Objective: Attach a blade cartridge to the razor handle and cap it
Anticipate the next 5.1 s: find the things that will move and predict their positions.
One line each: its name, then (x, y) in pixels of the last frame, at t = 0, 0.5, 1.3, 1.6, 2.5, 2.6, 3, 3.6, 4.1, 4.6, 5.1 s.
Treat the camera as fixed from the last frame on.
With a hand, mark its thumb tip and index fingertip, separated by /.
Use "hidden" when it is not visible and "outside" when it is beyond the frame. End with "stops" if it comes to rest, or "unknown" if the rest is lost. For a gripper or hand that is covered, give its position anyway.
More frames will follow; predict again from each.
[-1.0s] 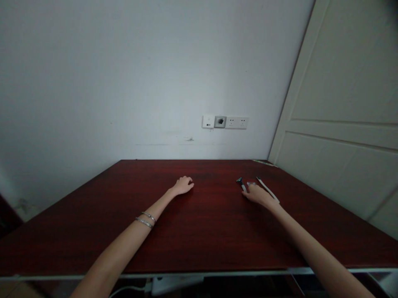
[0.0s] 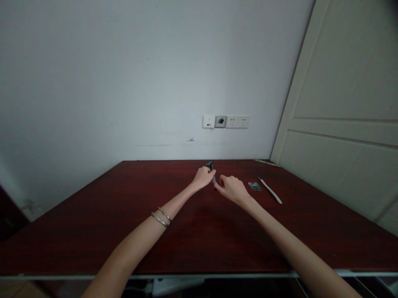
grey and black razor handle: (214, 179) (175, 187) (176, 192) stops
dark razor blade cartridge: (209, 164) (178, 174) (181, 180) stops
clear case with teal blade cartridge: (254, 186) (254, 186) (252, 185) (252, 186) (237, 181) (230, 182) (215, 188) (199, 186) (195, 190) stops
left hand: (214, 170)/(211, 178) (178, 182)/(176, 184) (182, 188)/(178, 188) (183, 187)/(178, 188) (198, 183)/(198, 175) (204, 189)/(206, 175) (212, 197)/(216, 181) (198, 192)/(200, 180) (193, 195)/(197, 183) (195, 191)/(196, 182) (185, 170)/(186, 171)
right hand: (217, 182)/(222, 184) (251, 188)/(249, 179) (255, 189)/(249, 182) (259, 190)/(251, 180) (241, 186)/(242, 180) (234, 188)/(235, 181) (220, 196)/(219, 187) (235, 181)/(236, 179) (264, 181)/(271, 183) unknown

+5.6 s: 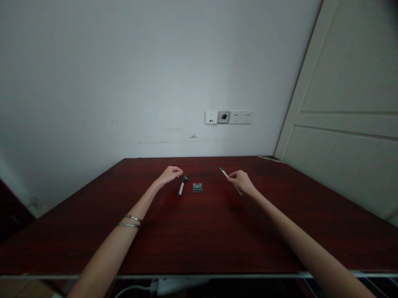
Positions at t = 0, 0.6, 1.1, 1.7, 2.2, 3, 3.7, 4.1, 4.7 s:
grey and black razor handle: (182, 188) (182, 188) (182, 188) (177, 187) (177, 184) (186, 181) (195, 185) stops
dark razor blade cartridge: (186, 178) (186, 178) (186, 178) (185, 178) (185, 177) (196, 164) (194, 170) (196, 170) (193, 175)
white-handled brush: (231, 181) (207, 194) (206, 195) stops
left hand: (182, 173)/(183, 174) (183, 177)/(184, 178) (182, 180)/(180, 182) (185, 189)/(179, 190) (182, 189)/(180, 187) (193, 183)/(192, 188) (190, 161)/(200, 166) (191, 161)/(205, 165) (193, 163)/(206, 167)
right hand: (229, 179)/(228, 180) (209, 189)/(210, 191) (206, 189)/(209, 190) (204, 176)/(209, 181) (204, 176)/(208, 182) (194, 174)/(192, 176) (196, 176)/(197, 181) (199, 174)/(198, 186) (197, 175)/(198, 187)

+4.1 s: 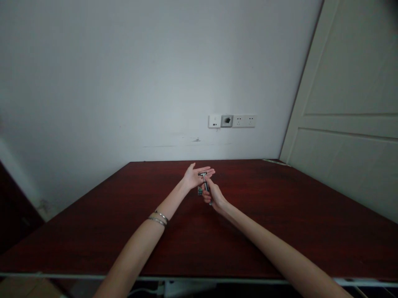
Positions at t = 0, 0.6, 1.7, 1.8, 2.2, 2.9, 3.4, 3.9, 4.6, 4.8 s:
grey and black razor handle: (206, 185) (206, 187) (207, 186) (207, 186) (212, 179) (208, 177) (202, 177) (201, 177) stops
dark razor blade cartridge: (203, 173) (200, 177) (187, 188) stops
white-handled brush: (216, 199) (216, 199) (216, 199) (216, 199) (216, 199) (216, 199) (216, 199) (216, 198) (217, 195) (216, 185)
left hand: (197, 164)/(210, 168) (198, 166)/(211, 170) (183, 171)/(192, 175) (183, 170)/(191, 175) (187, 163)/(190, 168) (211, 188)/(214, 180) (207, 183)/(208, 182) (203, 184)/(204, 184) (202, 183)/(203, 183) (201, 183)/(202, 181)
right hand: (205, 176)/(204, 188) (203, 178)/(204, 190) (204, 176)/(204, 190) (205, 175)/(203, 189) (212, 171)/(207, 174) (207, 174)/(207, 169) (216, 175)/(212, 169) (213, 194)/(215, 187) (216, 194)/(216, 190) (216, 186)/(214, 182)

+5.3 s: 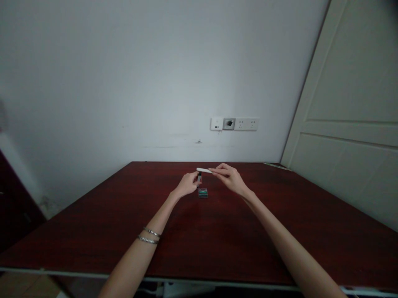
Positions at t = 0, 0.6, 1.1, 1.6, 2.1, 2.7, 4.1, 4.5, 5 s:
white-handled brush: (213, 172) (218, 173) (219, 175) (221, 177) (221, 176) (213, 176) (221, 178) stops
right hand: (216, 174)/(210, 169) (221, 175)/(215, 170) (221, 177)/(215, 172) (223, 179)/(216, 174) (223, 178)/(216, 173) (218, 178)/(212, 172) (224, 181)/(217, 174) stops

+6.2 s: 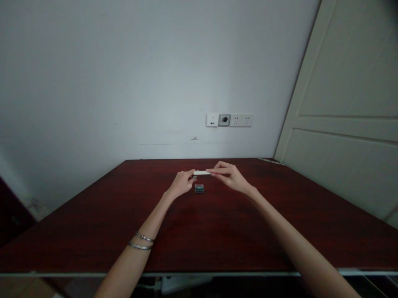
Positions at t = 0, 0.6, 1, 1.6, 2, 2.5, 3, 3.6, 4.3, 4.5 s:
grey and black razor handle: (192, 176) (194, 177) (193, 176) (193, 176) (195, 176) (196, 176) (194, 175) (191, 177) (203, 181) (199, 178)
white-handled brush: (211, 173) (212, 175) (214, 175) (218, 173) (217, 174) (216, 171) (214, 168) (208, 174) (211, 164) (216, 164)
left hand: (195, 179)/(198, 176) (196, 180)/(202, 178) (196, 179)/(198, 178) (193, 178)/(197, 178) (194, 179)/(198, 178) (194, 178)/(200, 176) (193, 176)/(199, 174) (194, 178)/(199, 177) (207, 181)/(205, 183) (205, 178)/(203, 181)
right hand: (216, 175)/(208, 169) (215, 179)/(207, 174) (218, 177)/(211, 171) (219, 176)/(212, 170) (218, 176)/(211, 171) (217, 173)/(211, 169) (216, 170)/(209, 166) (213, 175)/(206, 171) (214, 167)/(208, 161) (217, 166)/(211, 160)

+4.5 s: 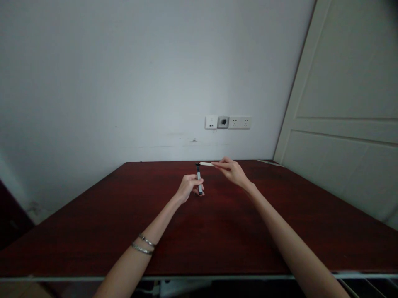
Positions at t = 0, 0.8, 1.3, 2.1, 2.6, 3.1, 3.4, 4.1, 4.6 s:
white-handled brush: (215, 166) (211, 164) (215, 164) (211, 165) (212, 165) (218, 164) (219, 165) (215, 173) (214, 176)
left hand: (204, 180)/(202, 183) (204, 180)/(202, 182) (202, 178)/(200, 181) (203, 180)/(202, 182) (204, 181)/(202, 183) (203, 179)/(200, 182) (204, 181)/(204, 175) (202, 182)/(203, 179) (202, 182)/(203, 180)
right hand: (216, 168)/(211, 162) (214, 167)/(208, 161) (217, 167)/(211, 161) (216, 167)/(210, 162) (216, 167)/(211, 162) (219, 167)/(213, 161) (222, 168)/(217, 162) (217, 177)/(211, 170) (216, 175)/(211, 180)

